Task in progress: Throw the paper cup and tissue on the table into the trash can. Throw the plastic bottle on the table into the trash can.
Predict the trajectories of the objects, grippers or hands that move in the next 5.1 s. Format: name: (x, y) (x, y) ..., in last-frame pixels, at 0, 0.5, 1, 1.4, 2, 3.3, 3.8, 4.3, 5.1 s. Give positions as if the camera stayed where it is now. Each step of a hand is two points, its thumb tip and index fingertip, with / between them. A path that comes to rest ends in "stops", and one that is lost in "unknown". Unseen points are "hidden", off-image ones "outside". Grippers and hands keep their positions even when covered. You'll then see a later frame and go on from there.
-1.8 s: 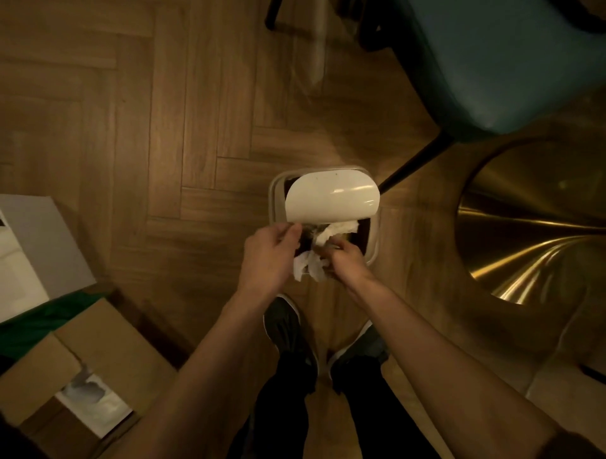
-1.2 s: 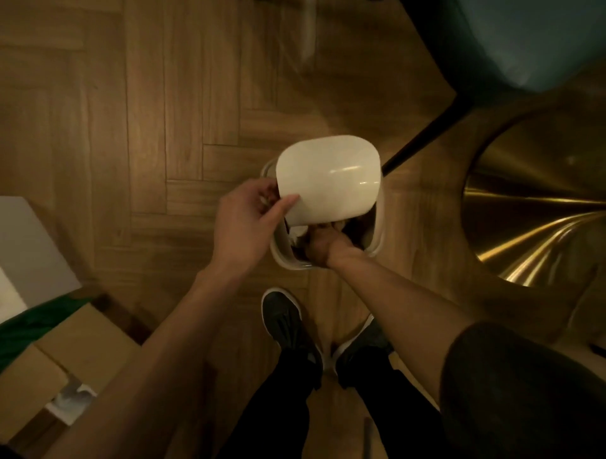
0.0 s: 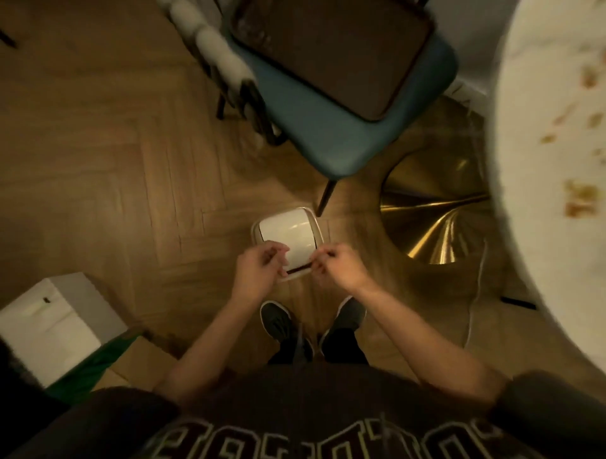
plastic bottle with orange label and blue cap: hidden outside outside outside outside (320, 286) (306, 259) (287, 253) hidden
left hand: (280, 255)/(289, 252) (525, 228)/(517, 238) outside outside outside (279, 286)/(275, 271) (281, 250)/(268, 225) (278, 243)/(269, 232) (276, 235)/(264, 222)
right hand: (317, 255)/(309, 260) (555, 260)/(541, 304) outside outside outside (323, 291)/(325, 298) (305, 262)/(307, 264) (286, 256)/(290, 259) (285, 279)/(281, 273)

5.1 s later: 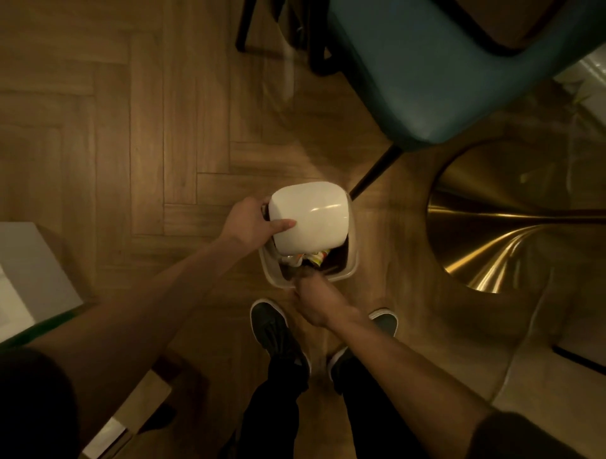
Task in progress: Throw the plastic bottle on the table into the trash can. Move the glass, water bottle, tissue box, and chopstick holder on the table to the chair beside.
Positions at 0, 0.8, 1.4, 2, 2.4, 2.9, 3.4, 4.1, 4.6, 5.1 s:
left hand: (292, 223)/(276, 200) (353, 263)/(376, 260) unknown
right hand: (293, 290)/(287, 278) (426, 272)/(400, 262) unknown

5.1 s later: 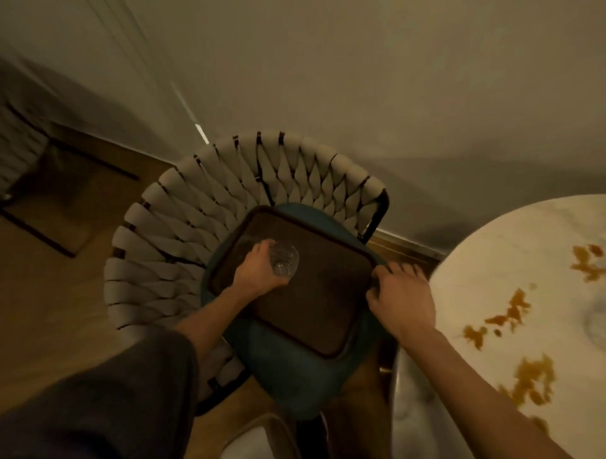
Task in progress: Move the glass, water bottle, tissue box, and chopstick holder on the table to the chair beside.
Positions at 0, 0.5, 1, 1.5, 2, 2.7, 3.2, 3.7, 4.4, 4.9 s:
clear glass cup: (282, 259) (299, 236) (326, 242) (320, 242) stops
clear glass cup: outside outside outside outside outside outside (385, 304) (321, 283) (320, 271) (328, 280)
left hand: (292, 279)/(274, 242) (304, 253)/(292, 221) (330, 260)/(320, 220) (425, 278)/(440, 274) outside outside (405, 335)/(393, 268) (330, 300)/(316, 260) (329, 279)/(318, 247) (455, 272)/(468, 275)
right hand: (371, 287)/(374, 276) (371, 285)/(375, 280) (369, 281)/(372, 279) (446, 301)/(438, 303) outside outside (429, 334)/(426, 329) (380, 286)/(385, 287) (380, 285)/(385, 290) (484, 314)/(471, 308)

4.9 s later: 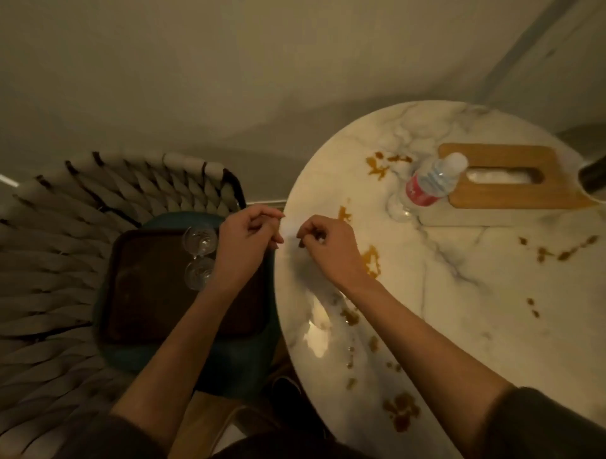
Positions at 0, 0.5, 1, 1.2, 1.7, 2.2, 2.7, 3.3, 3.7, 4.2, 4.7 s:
water bottle with red label and white cap: (427, 186) (436, 187) (341, 168) (265, 181) (231, 231) (231, 239) (228, 244) stops
white tissue box with wooden lid: (502, 183) (502, 183) (502, 183) (502, 183) (502, 183) (502, 183) (502, 183) (484, 182) (463, 185) (375, 202) (247, 248)
left hand: (272, 220)/(281, 217) (447, 216)/(429, 166) (355, 179)/(325, 147) (280, 186)/(250, 159) (242, 237)/(227, 224) (243, 245)/(221, 229) (254, 183)/(255, 177) (517, 224)/(522, 152) (494, 218)/(512, 141) (411, 254)/(432, 143) (223, 287)/(199, 243)
right hand: (307, 239)/(297, 240) (413, 265)/(422, 238) (364, 216)/(371, 208) (331, 197)/(347, 172) (293, 191)/(334, 163) (292, 191)/(335, 164) (349, 204)/(358, 182) (445, 271)/(462, 245) (465, 274)/(474, 244) (481, 215)/(438, 204) (314, 218)/(305, 197)

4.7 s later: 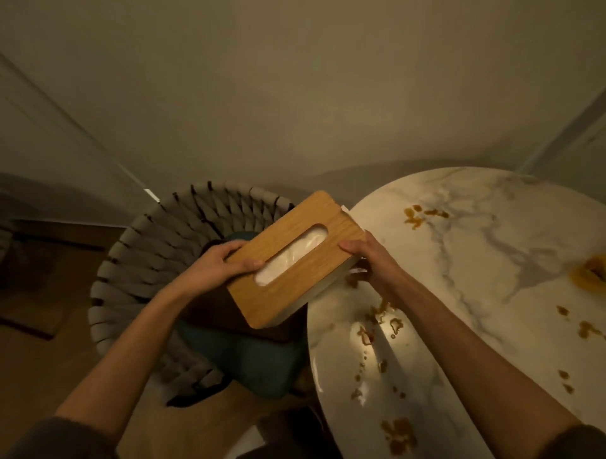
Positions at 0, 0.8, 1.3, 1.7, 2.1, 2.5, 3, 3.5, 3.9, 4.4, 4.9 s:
white tissue box with wooden lid: (294, 258) (203, 276) stops
yellow cup holding black chopsticks: (591, 274) (591, 274) (591, 274) (591, 274) (591, 274) (591, 274) (591, 274) outside outside (333, 327) (230, 297)
left hand: (271, 269)/(263, 245) (173, 285)/(176, 287) (187, 293)/(182, 290) (198, 284)/(204, 279) (266, 310)/(276, 306) (441, 367)/(462, 369) outside outside outside/(598, 324) (347, 338)/(322, 291) (238, 302)/(218, 279)
right hand: (340, 241)/(342, 229) (201, 302)/(205, 284) (201, 299)/(205, 284) (216, 283)/(210, 285) (301, 308)/(293, 318) (514, 395)/(505, 399) outside outside (604, 347)/outside (329, 344)/(327, 305) (298, 266)/(308, 252)

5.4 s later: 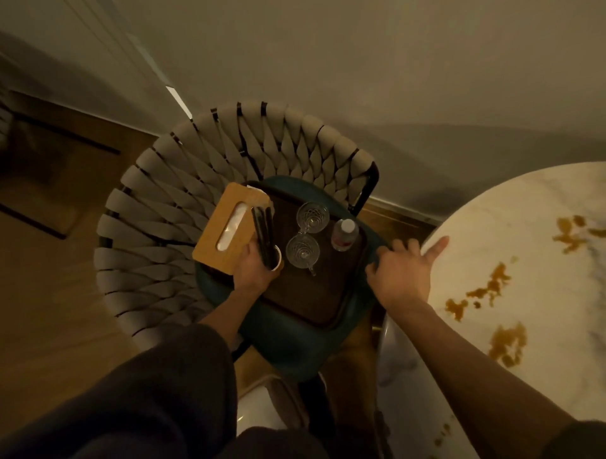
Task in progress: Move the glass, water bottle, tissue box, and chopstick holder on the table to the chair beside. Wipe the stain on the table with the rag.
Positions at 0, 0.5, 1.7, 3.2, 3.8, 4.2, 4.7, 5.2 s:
yellow cup holding black chopsticks: (269, 259) (270, 260) (293, 290) stops
left hand: (283, 271)/(256, 240) (278, 282)/(251, 237) outside outside outside outside outside outside
right hand: (373, 263)/(382, 265) (373, 265)/(383, 268) outside outside outside outside outside outside

